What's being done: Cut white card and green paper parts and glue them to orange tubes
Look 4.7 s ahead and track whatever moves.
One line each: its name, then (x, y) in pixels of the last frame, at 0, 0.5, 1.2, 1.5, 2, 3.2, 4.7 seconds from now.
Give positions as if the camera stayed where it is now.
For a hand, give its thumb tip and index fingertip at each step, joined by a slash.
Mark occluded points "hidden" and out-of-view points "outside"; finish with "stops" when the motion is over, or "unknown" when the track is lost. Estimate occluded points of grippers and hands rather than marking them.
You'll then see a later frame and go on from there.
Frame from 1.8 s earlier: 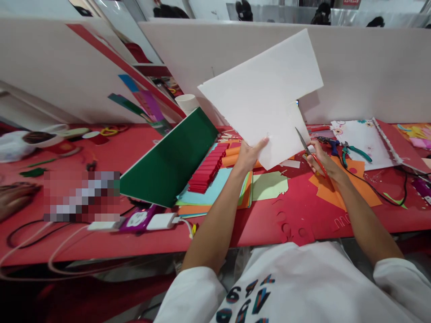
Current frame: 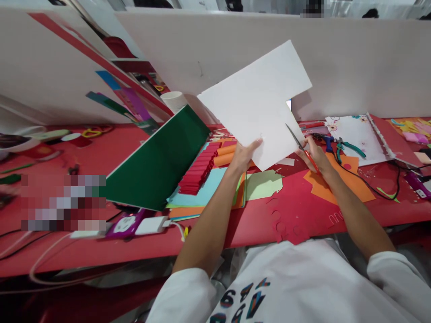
large white card sheet: (257, 102) (257, 108) (258, 112) (258, 113) (256, 110) (262, 119) (261, 120)
left hand: (263, 139)/(256, 129) (258, 135)/(252, 128) (261, 138)/(253, 126) (260, 137)/(253, 127) (257, 137)/(251, 127) (262, 142)/(254, 128) (261, 143)/(258, 138)
right hand: (294, 151)/(303, 148) (296, 154)/(302, 149) (294, 153)/(298, 150) (294, 150)/(300, 149) (294, 153)/(301, 150) (294, 152)/(301, 155) (291, 150)/(294, 152)

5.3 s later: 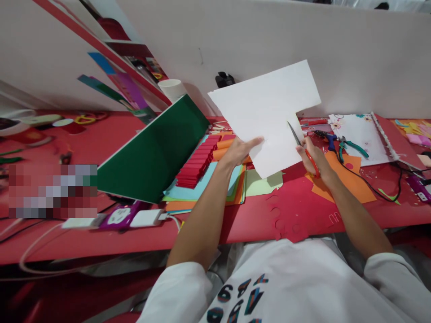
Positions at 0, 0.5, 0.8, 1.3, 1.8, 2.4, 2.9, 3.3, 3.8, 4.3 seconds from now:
large white card sheet: (265, 114) (268, 115) (268, 116) (270, 118) (270, 116) (271, 120) (271, 116) (275, 122) stops
right hand: (293, 145)/(298, 146) (293, 147)/(297, 147) (293, 145)/(298, 147) (294, 145)/(297, 146) (294, 144)/(298, 150) (291, 145)/(300, 154) (292, 143)/(302, 155) (292, 145)/(302, 154) (289, 147)/(298, 153) (293, 142)/(303, 153)

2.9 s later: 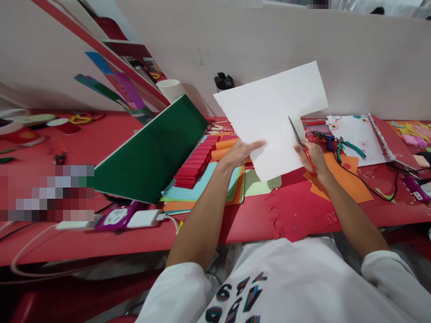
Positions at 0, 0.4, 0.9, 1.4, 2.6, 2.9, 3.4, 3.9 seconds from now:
large white card sheet: (270, 117) (274, 123) (275, 125) (276, 123) (284, 128) (296, 110) (289, 94) (267, 100)
red and yellow scissors: (302, 146) (303, 148) (302, 149) (303, 146) (314, 142) (330, 133) (313, 138) (306, 150)
left hand: (266, 142)/(262, 140) (270, 146)/(266, 145) (270, 146)/(268, 140) (269, 143)/(267, 136) (263, 138)/(258, 127) (258, 131)/(266, 129) (276, 135)/(275, 134) (255, 127)/(253, 127)
right hand: (291, 144)/(301, 155) (291, 145)/(301, 155) (288, 148)/(297, 154) (292, 143)/(302, 154) (298, 150)/(300, 138) (315, 132)/(315, 126) (297, 142)/(300, 137) (304, 149)/(301, 156)

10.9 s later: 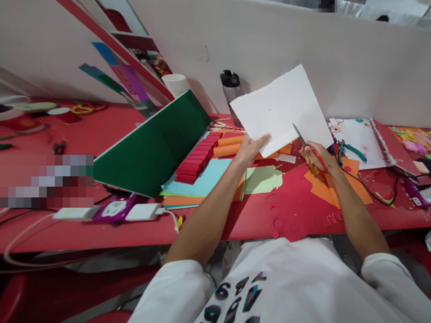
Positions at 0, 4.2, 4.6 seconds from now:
large white card sheet: (284, 109) (294, 83) (291, 102)
red and yellow scissors: (308, 147) (300, 178) (300, 178)
small white card strip: hidden (305, 170) (301, 179)
left hand: (272, 134)/(267, 126) (267, 129)/(267, 125) (263, 126)/(262, 129)
right hand: (303, 147)/(304, 154) (293, 146)/(293, 144) (295, 148)/(290, 142)

